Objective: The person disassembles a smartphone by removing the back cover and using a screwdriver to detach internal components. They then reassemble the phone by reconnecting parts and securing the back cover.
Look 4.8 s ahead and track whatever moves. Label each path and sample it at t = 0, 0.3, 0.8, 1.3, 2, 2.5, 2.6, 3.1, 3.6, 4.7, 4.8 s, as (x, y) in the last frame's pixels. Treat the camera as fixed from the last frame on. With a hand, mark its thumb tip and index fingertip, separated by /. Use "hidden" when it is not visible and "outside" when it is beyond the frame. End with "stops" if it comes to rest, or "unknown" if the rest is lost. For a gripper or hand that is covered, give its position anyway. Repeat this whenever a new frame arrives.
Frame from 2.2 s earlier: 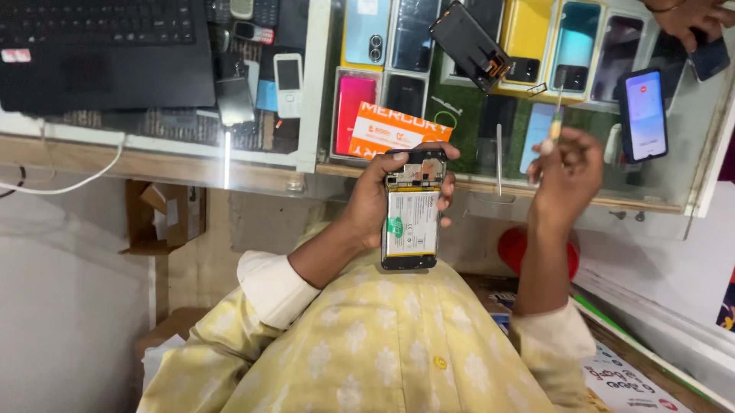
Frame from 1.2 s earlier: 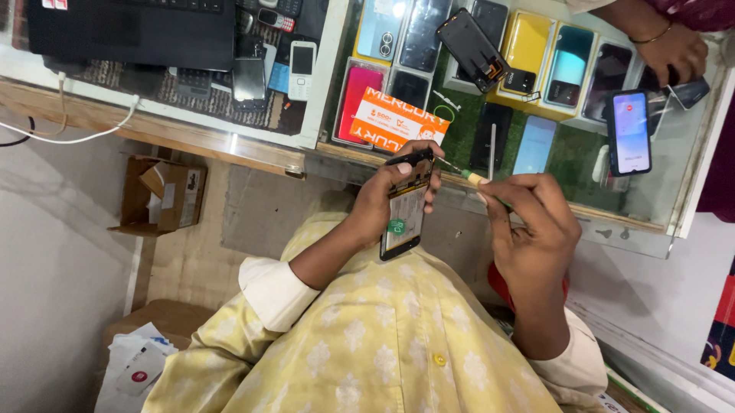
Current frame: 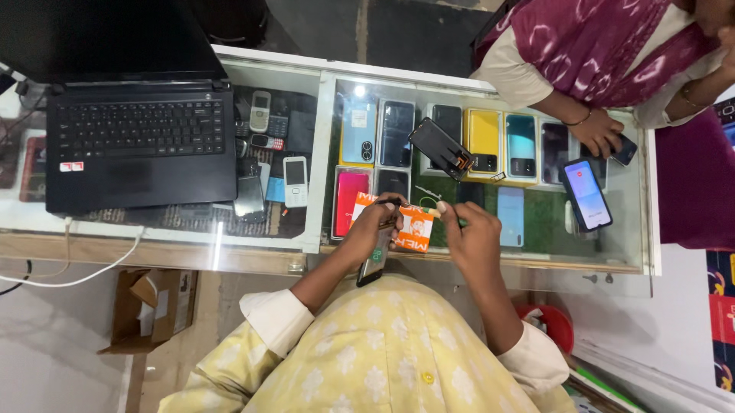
opened smartphone with exposed battery: (377, 248) (370, 237) (364, 234) (362, 218) (358, 222) (377, 219) (378, 218) (380, 221) (380, 220) (377, 201) (377, 202)
green and cream screwdriver: (438, 213) (432, 210) (424, 204) (444, 190) (449, 150) (427, 166) (422, 172) (425, 178) (433, 165) (414, 202) (414, 203)
left hand: (389, 208)/(404, 208) (386, 200)/(401, 199) (381, 196)/(395, 194) (368, 178)/(389, 176) (342, 166)/(390, 169) (376, 177)/(413, 155) (380, 180)/(415, 156) (382, 188)/(417, 158) (397, 189)/(419, 160) (389, 172)/(405, 163) (389, 173)/(405, 163)
right hand: (438, 210)/(443, 210) (433, 204)/(438, 205) (419, 202)/(428, 198) (448, 193)/(445, 179) (447, 153)/(451, 152) (412, 169)/(413, 167) (407, 172)/(407, 168) (404, 179)/(402, 165) (411, 168)/(407, 164) (416, 204)/(419, 195) (416, 204)/(419, 196)

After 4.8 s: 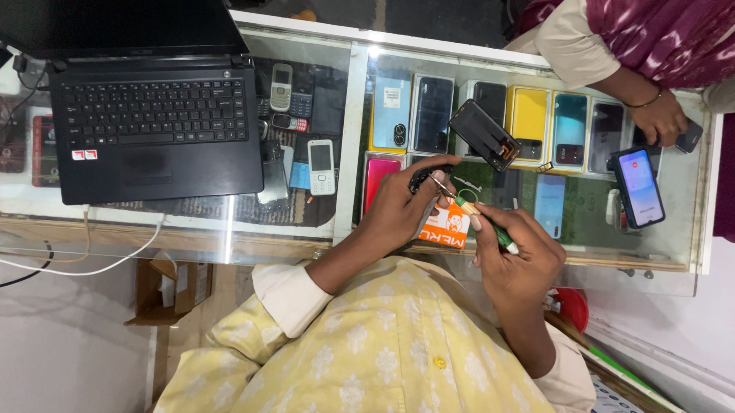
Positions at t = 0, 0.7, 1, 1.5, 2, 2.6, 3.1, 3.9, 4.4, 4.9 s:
opened smartphone with exposed battery: (425, 206) (419, 205) (418, 200) (419, 201) (418, 201) (423, 203) (426, 207) (422, 208) (409, 226) (406, 216)
green and cream screwdriver: (473, 213) (474, 212) (471, 213) (472, 217) (470, 217) (474, 216) (485, 227) (479, 216) (502, 144) (509, 143)
left hand: (441, 175)/(458, 162) (434, 185)/(443, 173) (434, 185)/(445, 177) (433, 191)/(443, 178) (432, 193)/(440, 183) (438, 196)/(445, 188) (442, 201)/(450, 193) (439, 197)/(447, 189) (398, 162)/(445, 179) (383, 145)/(440, 168)
right hand: (475, 214)/(479, 205) (466, 212)/(479, 202) (464, 215)/(479, 205) (467, 214)/(479, 213) (463, 218)/(473, 211) (476, 212)/(479, 213) (479, 220)/(484, 219) (479, 216)/(475, 203) (490, 143)/(498, 140) (495, 141)/(501, 137)

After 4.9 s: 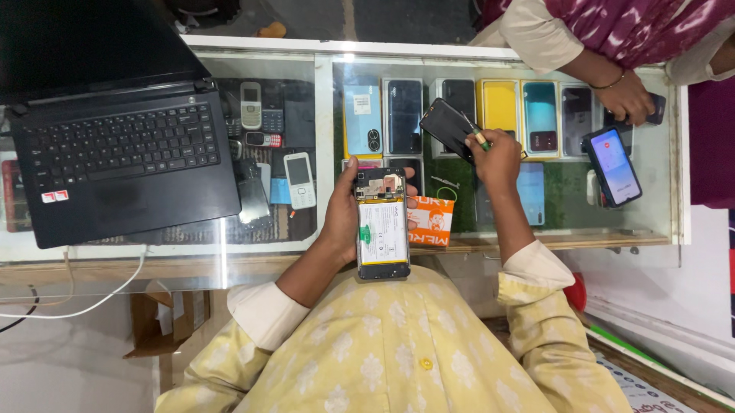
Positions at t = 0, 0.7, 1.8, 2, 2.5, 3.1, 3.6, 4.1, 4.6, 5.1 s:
opened smartphone with exposed battery: (382, 224) (398, 233) (397, 246) (395, 237) (394, 218) (390, 212) (387, 216) (385, 235) stops
green and cream screwdriver: (480, 138) (478, 167) (455, 185) (467, 188) (448, 225) (447, 225) (441, 219) (434, 220) stops
left hand: (351, 156)/(411, 172) (367, 165)/(433, 180) (396, 188)/(429, 199) (417, 201)/(431, 201) (409, 192)/(417, 197) (406, 195)/(406, 180) (400, 201)/(400, 207) (403, 211)/(401, 223) stops
right hand: (466, 137)/(472, 133) (458, 161)/(461, 165) (424, 196)/(424, 188) (474, 183)/(460, 173) (450, 230)/(457, 217) (448, 227)/(454, 218) (434, 218)/(446, 216) (433, 213)/(441, 218) (432, 212)/(442, 218) (430, 217)/(438, 221)

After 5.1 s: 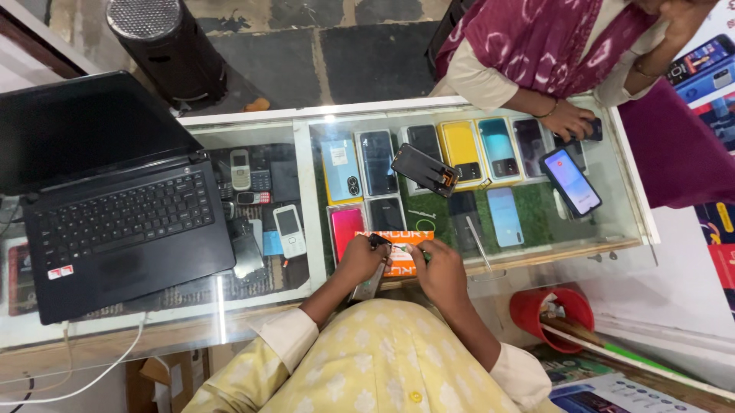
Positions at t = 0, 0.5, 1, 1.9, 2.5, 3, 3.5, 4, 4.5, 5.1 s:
opened smartphone with exposed battery: (371, 271) (365, 259) (365, 265) (369, 264) (396, 269) stops
green and cream screwdriver: (412, 249) (450, 208) (418, 163) (414, 168) (439, 217) (426, 228) (419, 229) (431, 226) (436, 226) (458, 224)
left hand: (387, 247)/(389, 253) (374, 225)/(382, 230) (352, 213)/(390, 223) (348, 208)/(393, 222) (382, 218)/(427, 235) (374, 217)/(427, 236) (379, 218)/(427, 238) (379, 223)/(428, 233) stops
right hand: (410, 246)/(419, 249) (447, 216)/(446, 197) (407, 165)/(407, 159) (409, 167)/(408, 159) (427, 212)/(431, 210) (413, 224)/(415, 220) (415, 228)/(407, 217) (413, 227)/(410, 214) (410, 228)/(409, 217) (427, 220)/(431, 215)

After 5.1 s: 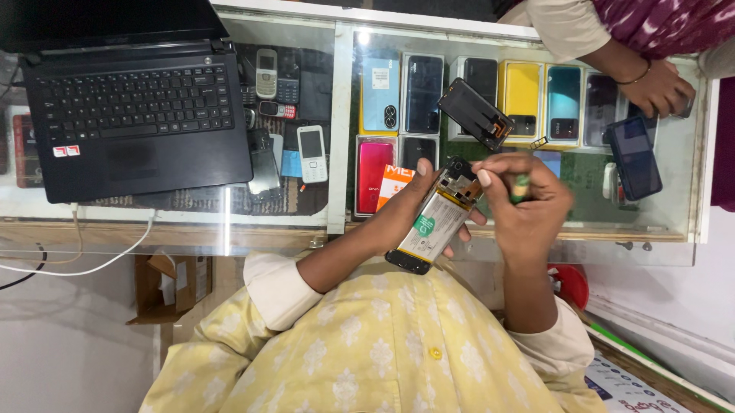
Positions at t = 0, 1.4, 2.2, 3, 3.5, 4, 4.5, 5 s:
opened smartphone with exposed battery: (435, 218) (441, 223) (441, 224) (442, 192) (439, 183) (441, 182) (441, 182) (434, 178)
green and cream screwdriver: (520, 184) (507, 160) (511, 156) (503, 208) (494, 211) (497, 220) (497, 216) (491, 207)
left hand: (421, 162)/(479, 185) (440, 175)/(480, 202) (470, 205)/(481, 161) (454, 164)/(475, 146) (452, 175)/(464, 143) (456, 182)/(465, 141) (457, 182)/(465, 142) (446, 179)/(452, 145)
right hand: (483, 172)/(489, 167) (463, 178)/(469, 161) (470, 176)/(470, 159) (497, 210)/(510, 196) (492, 215)/(499, 202) (497, 223)/(504, 212) (493, 220)/(510, 207) (485, 205)/(495, 198)

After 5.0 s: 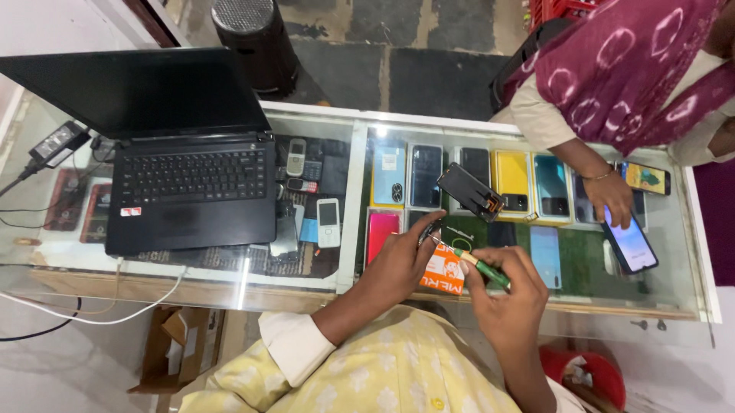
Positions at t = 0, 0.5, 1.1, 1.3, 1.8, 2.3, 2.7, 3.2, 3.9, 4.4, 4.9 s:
opened smartphone with exposed battery: (426, 237) (423, 238) (420, 242) (419, 242) (419, 249) (393, 259) (398, 261) (405, 270) (430, 268) (452, 268) (457, 264)
green and cream screwdriver: (474, 263) (471, 259) (464, 260) (460, 261) (458, 268) (499, 244) (465, 184) (451, 176) (499, 207) (506, 230) (486, 247)
left hand: (436, 238)/(441, 211) (431, 238)/(436, 214) (430, 241)/(434, 219) (428, 242)/(432, 221) (426, 249)/(431, 228) (397, 223)/(411, 228) (385, 218)/(411, 223) (383, 226)/(420, 233) (381, 226)/(443, 212) (413, 220)/(470, 213) (427, 224)/(470, 212)
right hand: (470, 261)/(478, 255) (464, 258)/(471, 251) (459, 259)/(467, 253) (459, 260)/(465, 255) (458, 270)/(462, 261) (484, 249)/(489, 239) (457, 183)/(461, 177) (447, 176)/(443, 170) (470, 203)/(470, 202) (476, 221)/(475, 223) (474, 226)/(480, 220)

